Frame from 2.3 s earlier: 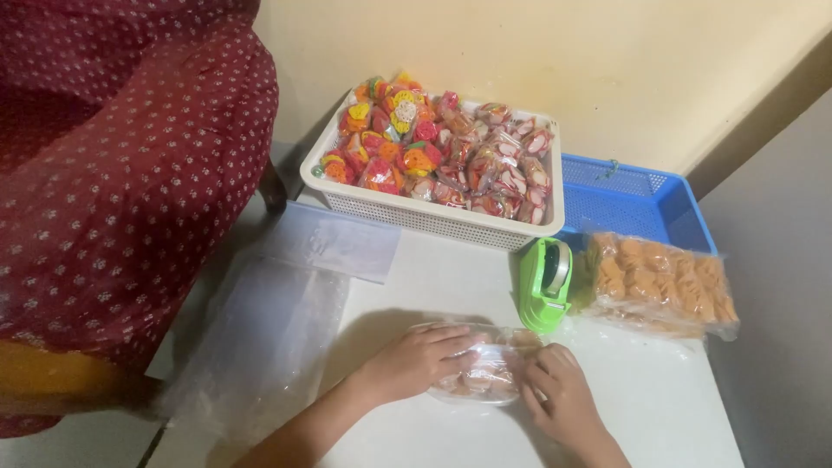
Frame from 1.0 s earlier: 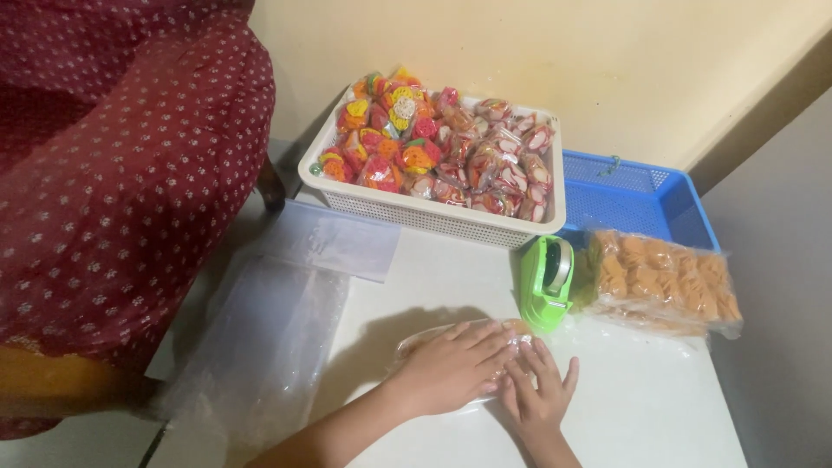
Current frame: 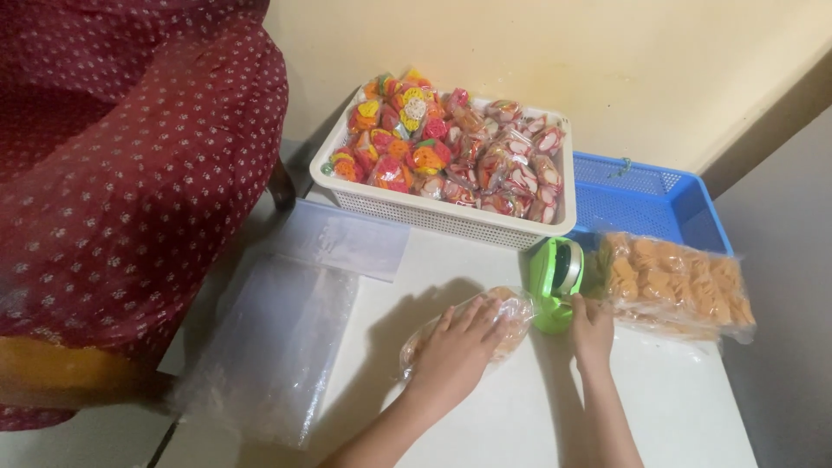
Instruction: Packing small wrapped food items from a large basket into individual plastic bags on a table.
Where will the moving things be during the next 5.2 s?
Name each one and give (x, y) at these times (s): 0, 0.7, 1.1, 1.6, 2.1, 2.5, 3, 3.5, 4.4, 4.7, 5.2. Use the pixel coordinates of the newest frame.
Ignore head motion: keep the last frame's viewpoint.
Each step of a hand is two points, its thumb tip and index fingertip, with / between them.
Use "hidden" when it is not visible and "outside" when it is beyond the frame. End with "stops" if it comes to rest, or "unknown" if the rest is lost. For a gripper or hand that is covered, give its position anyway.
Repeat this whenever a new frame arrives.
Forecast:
clear bag of orange crackers: (468, 335) (468, 334) (467, 334) (467, 334) (468, 336) (468, 336) (467, 337) (467, 339) (467, 339) (456, 321) (458, 319)
left hand: (479, 344)/(503, 319) (477, 344)/(503, 318) (480, 343)/(503, 317) (479, 343)/(502, 318) (480, 345)/(503, 321) (486, 351)/(496, 337) (489, 350)/(500, 329) (491, 356)/(501, 328) (445, 371)/(463, 328) (433, 366)/(453, 334) (429, 362)/(447, 349)
right hand: (578, 295)/(568, 296) (565, 320)/(564, 330) (558, 326)/(558, 330) (566, 329)/(561, 333) (521, 324)/(514, 341) (511, 327)/(525, 355) (511, 330)/(524, 353) (510, 334)/(516, 357) (470, 360)/(483, 345) (468, 330)/(482, 307) (463, 356)/(450, 335)

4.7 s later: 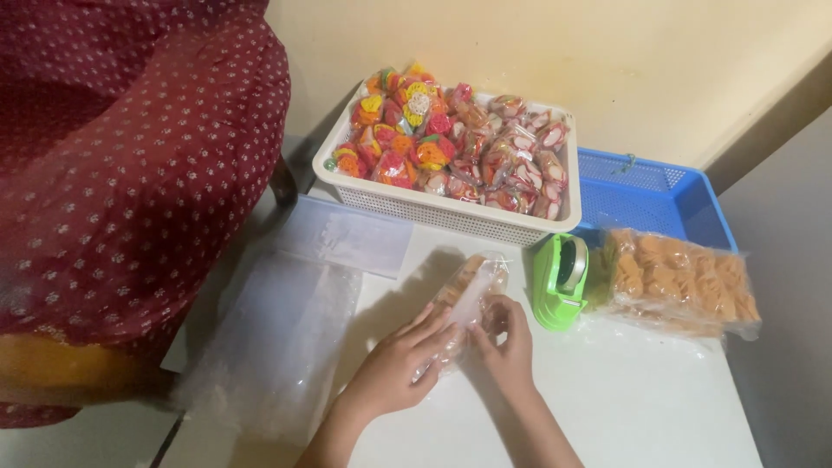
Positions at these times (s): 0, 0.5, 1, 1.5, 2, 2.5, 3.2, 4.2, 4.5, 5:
clear bag of orange crackers: (462, 316) (464, 314) (462, 314) (467, 309) (465, 309) (465, 310) (466, 310) (468, 314) (464, 313) (467, 333)
left hand: (439, 361)/(459, 329) (434, 357)/(453, 344) (443, 357)/(454, 340) (451, 355)/(463, 337) (449, 356)/(460, 337) (450, 355)/(459, 337) (453, 356)/(450, 350) (453, 363)/(450, 363) (445, 358)/(444, 353) (419, 313)/(417, 281)
right hand: (473, 325)/(487, 303) (469, 351)/(456, 330) (565, 322)/(572, 302) (571, 291)/(563, 290) (572, 314)/(577, 313) (570, 318)/(565, 324) (456, 344)/(455, 364) (461, 353)/(485, 371) (460, 365)/(485, 376) (509, 310)/(509, 289)

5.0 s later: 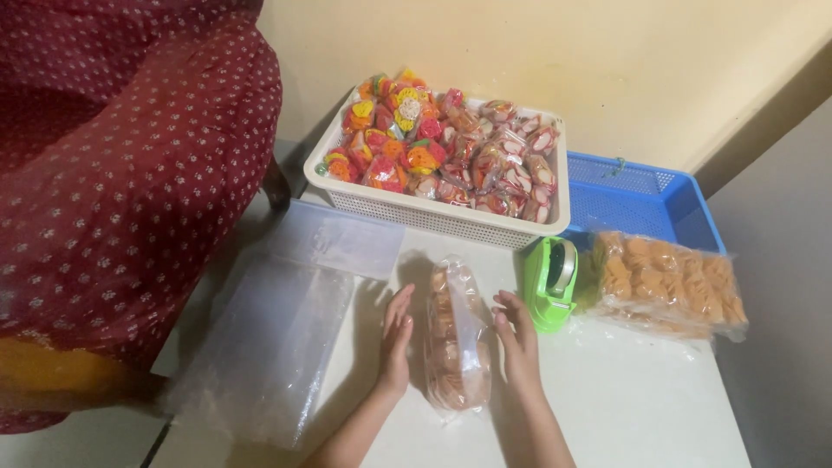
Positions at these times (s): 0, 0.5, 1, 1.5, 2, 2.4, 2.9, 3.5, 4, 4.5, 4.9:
clear bag of orange crackers: (458, 338) (458, 340) (457, 341) (454, 341) (452, 341) (453, 339) (453, 341) (453, 339) (476, 321) (477, 326) (465, 321)
left hand: (409, 318)/(408, 287) (444, 334)/(431, 290) (442, 334)/(435, 293) (431, 337)/(425, 293) (431, 333)/(434, 293) (431, 313)/(424, 274) (453, 316)/(447, 275) (445, 270)/(447, 259) (410, 321)/(405, 279) (425, 307)/(421, 284) (416, 300)/(406, 280)
right hand: (499, 315)/(500, 294) (493, 332)/(486, 297) (491, 332)/(481, 299) (486, 338)/(484, 299) (477, 335)/(474, 300) (490, 314)/(490, 282) (466, 318)/(475, 284) (460, 377)/(448, 346) (528, 350)/(546, 305) (536, 327)/(525, 326) (502, 312)/(516, 294)

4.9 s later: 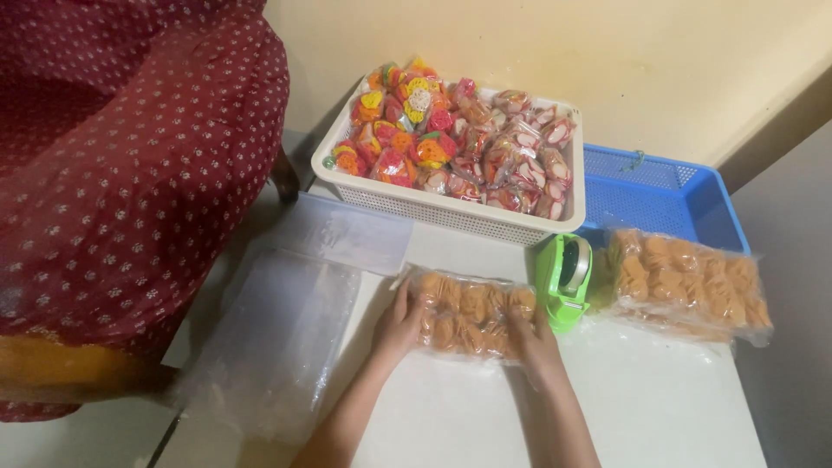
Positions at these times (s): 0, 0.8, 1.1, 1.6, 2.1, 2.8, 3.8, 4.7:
left hand: (423, 295)/(414, 275) (474, 325)/(482, 298) (402, 339)/(419, 310) (416, 347)/(407, 329) (409, 344)/(412, 352) (402, 323)/(410, 312) (436, 299)/(433, 265) (454, 305)/(469, 287)
right hand: (512, 310)/(527, 290) (475, 330)/(481, 299) (529, 351)/(534, 352) (516, 369)/(530, 369) (541, 360)/(536, 354) (539, 353)/(537, 340) (518, 317)/(538, 298) (497, 315)/(498, 287)

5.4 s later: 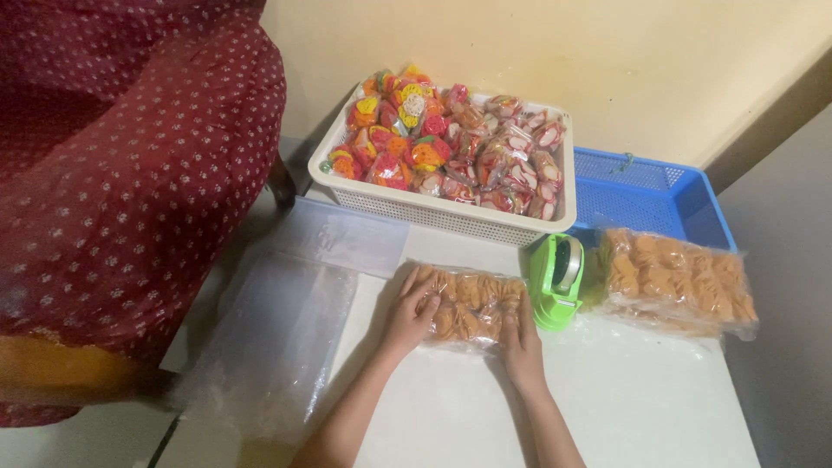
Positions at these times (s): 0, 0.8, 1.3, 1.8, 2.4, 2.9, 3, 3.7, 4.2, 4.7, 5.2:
clear bag of orange crackers: (471, 309) (460, 309) (460, 314) (500, 340) (497, 336) (497, 338) (499, 338) (489, 354) (477, 349) (483, 354) (503, 355)
left hand: (436, 298)/(436, 273) (424, 287)/(422, 268) (404, 280)/(415, 276) (455, 301)/(472, 291) (467, 334)/(470, 289) (459, 344)/(456, 307) (462, 343)/(462, 305) (476, 347)/(481, 313) (486, 352)/(489, 316) (426, 337)/(424, 310) (454, 341)/(435, 312)
right hand: (510, 315)/(526, 290) (479, 314)/(490, 285) (494, 318)/(507, 298) (508, 309)/(504, 293) (526, 321)/(503, 305) (519, 321)/(485, 305) (522, 322)/(485, 305) (541, 347)/(523, 341) (491, 345)/(492, 313) (552, 342)/(545, 324) (564, 360)/(572, 333)

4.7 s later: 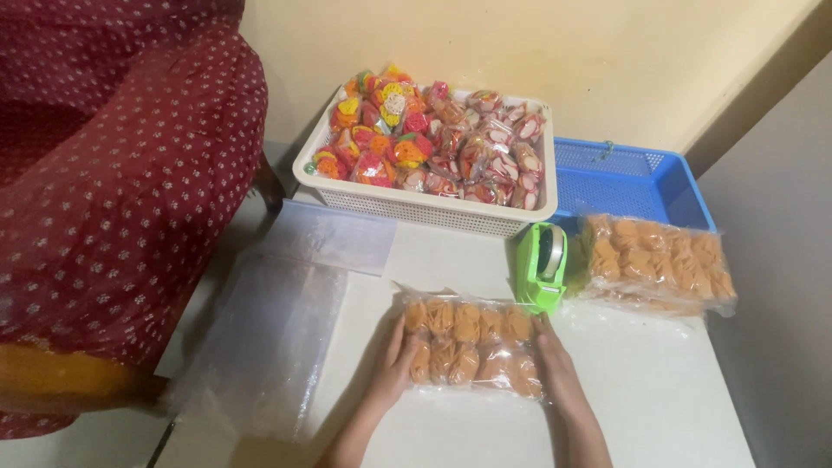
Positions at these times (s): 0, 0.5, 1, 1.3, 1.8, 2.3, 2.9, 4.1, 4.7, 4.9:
clear bag of orange crackers: (473, 346) (492, 346) (678, 243) (664, 243) (670, 250) stops
blue plastic basket: (624, 196) (624, 196) (624, 196) (624, 196) (624, 196) (620, 186) (622, 178) (629, 145) (631, 132) (631, 132)
left hand: (415, 332)/(414, 306) (444, 334)/(426, 308) (618, 212)/(596, 192) (630, 221)/(601, 199) (567, 212)/(574, 200) (552, 217)/(536, 205) (558, 219)/(562, 220) (548, 205)/(547, 190) stops
right hand: (538, 331)/(533, 314) (551, 347)/(559, 322) (756, 240)/(755, 215) (744, 238)/(732, 225) (772, 235)/(763, 230) (697, 215)/(697, 217) (701, 225)/(701, 225) (645, 216)/(659, 191) (648, 204)/(667, 189) (649, 213)/(659, 197)

